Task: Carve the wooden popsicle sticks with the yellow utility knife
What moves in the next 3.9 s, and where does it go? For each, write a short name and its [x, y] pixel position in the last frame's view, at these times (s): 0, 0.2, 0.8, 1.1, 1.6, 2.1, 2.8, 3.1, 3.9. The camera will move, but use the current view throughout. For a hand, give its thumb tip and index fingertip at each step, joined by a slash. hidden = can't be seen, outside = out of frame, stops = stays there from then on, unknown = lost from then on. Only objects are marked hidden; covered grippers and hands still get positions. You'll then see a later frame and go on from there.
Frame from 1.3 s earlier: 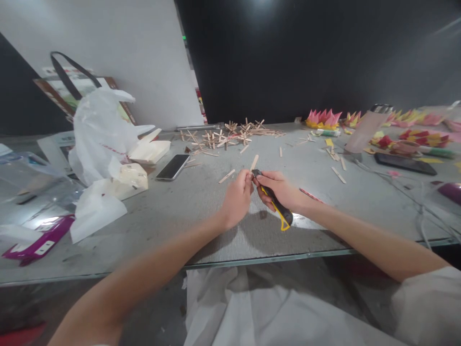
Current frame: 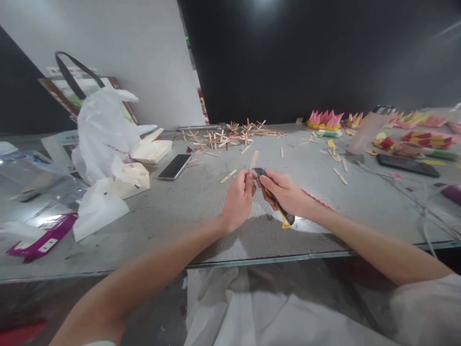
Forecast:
left hand: [254, 172]/[254, 185] [254, 173]/[254, 186] [255, 176]/[257, 183] [253, 175]/[256, 179] [253, 176]/[257, 170] [255, 180]/[257, 170] [256, 174]/[256, 179] [256, 171]/[255, 184] [257, 171]/[255, 183]

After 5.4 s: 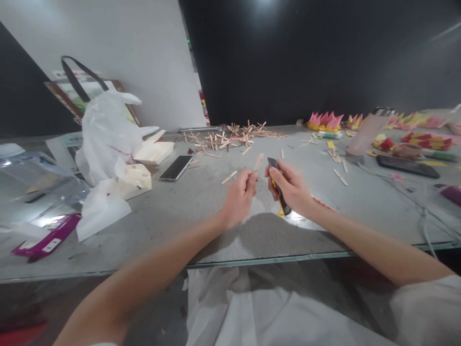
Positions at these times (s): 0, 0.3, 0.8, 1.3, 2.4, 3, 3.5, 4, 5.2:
yellow and black utility knife: [278, 187] [277, 176] [273, 179] [271, 182] [275, 202] [275, 204] [278, 202] [280, 201] [278, 206]
right hand: [267, 169]/[269, 177] [259, 174]/[265, 176] [260, 176]/[260, 172] [258, 178]/[259, 174] [260, 179]/[263, 190] [258, 180]/[263, 191] [257, 179]/[263, 189] [258, 179]/[264, 187] [261, 181]/[265, 192]

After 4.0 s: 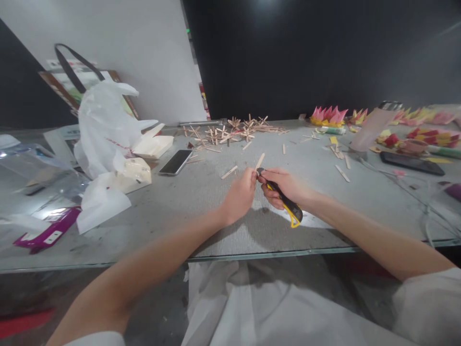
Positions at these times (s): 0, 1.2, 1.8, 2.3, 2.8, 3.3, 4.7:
yellow and black utility knife: [280, 196] [278, 202] [276, 201] [281, 198] [283, 195] [284, 193] [279, 170]
right hand: [259, 174]/[264, 182] [261, 176]/[265, 187] [259, 177]/[263, 188] [261, 178]/[269, 188] [262, 176]/[270, 187] [263, 175]/[273, 186] [265, 168]/[263, 165]

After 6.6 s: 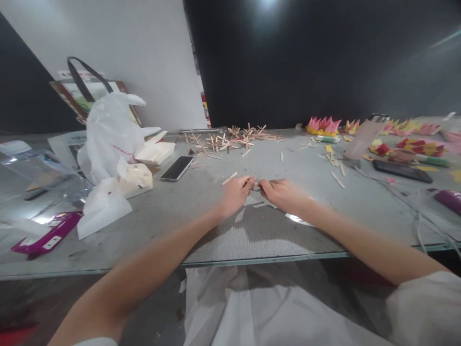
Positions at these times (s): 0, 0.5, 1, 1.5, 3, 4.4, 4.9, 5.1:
yellow and black utility knife: [265, 188] [278, 177] [275, 179] [283, 171] [271, 189] [270, 191] [272, 195] [274, 198]
wooden popsicle stick: [256, 184] [258, 180] [257, 182] [258, 174] [250, 174] [253, 177] stops
left hand: [257, 176]/[250, 191] [253, 172]/[249, 187] [255, 174]/[251, 189] [248, 168]/[247, 185] [257, 184]/[254, 174] [255, 186]/[259, 176] [257, 188]/[260, 177] [255, 191]/[261, 177]
right hand: [264, 190]/[264, 191] [265, 175]/[266, 180] [260, 180]/[263, 185] [268, 168]/[270, 170] [261, 186]/[261, 192] stops

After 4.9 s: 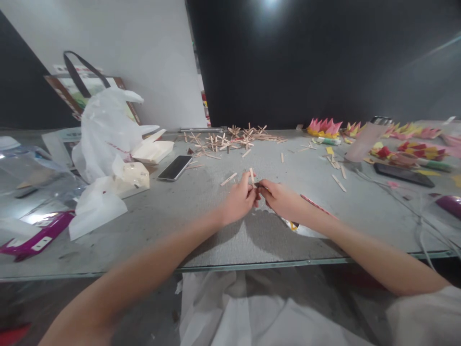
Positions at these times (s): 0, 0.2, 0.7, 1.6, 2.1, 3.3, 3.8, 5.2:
yellow and black utility knife: [272, 198] [274, 201] [277, 207] [276, 206] [278, 184] [264, 191] [277, 177] [266, 190]
left hand: [257, 191]/[260, 179] [255, 193]/[261, 179] [257, 190]/[262, 179] [256, 189]/[259, 177] [264, 184]/[257, 174] [262, 191]/[255, 178] [261, 183]/[256, 185] [254, 193]/[254, 188]
right hand: [262, 191]/[259, 198] [262, 191]/[259, 198] [261, 190]/[261, 197] [255, 188]/[260, 193] [262, 181]/[260, 180] [257, 189]/[255, 186] [263, 176]/[262, 169] [263, 191]/[260, 198]

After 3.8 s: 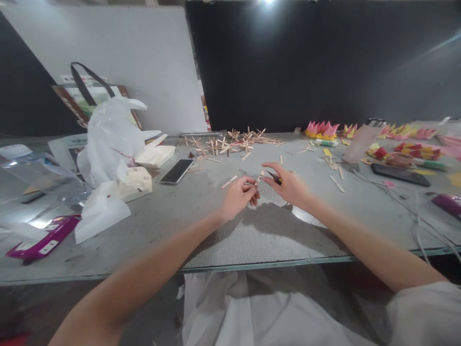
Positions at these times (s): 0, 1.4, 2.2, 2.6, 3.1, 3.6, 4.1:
yellow and black utility knife: [276, 179] [266, 191] [273, 204] [274, 206] [272, 186] [272, 195] [270, 200]
wooden popsicle stick: [258, 181] [252, 184] [253, 184] [252, 185] [253, 189] [264, 202] [265, 206]
left hand: [261, 185]/[256, 186] [254, 195]/[254, 189] [255, 194]/[257, 188] [255, 194]/[257, 188] [255, 196]/[254, 180] [260, 204]/[256, 201] [256, 208]/[253, 208]
right hand: [263, 178]/[262, 171] [263, 192]/[260, 199] [260, 194]/[260, 200] [260, 194]/[259, 198] [264, 186]/[261, 190] [270, 197]/[274, 200] [271, 201]/[273, 204]

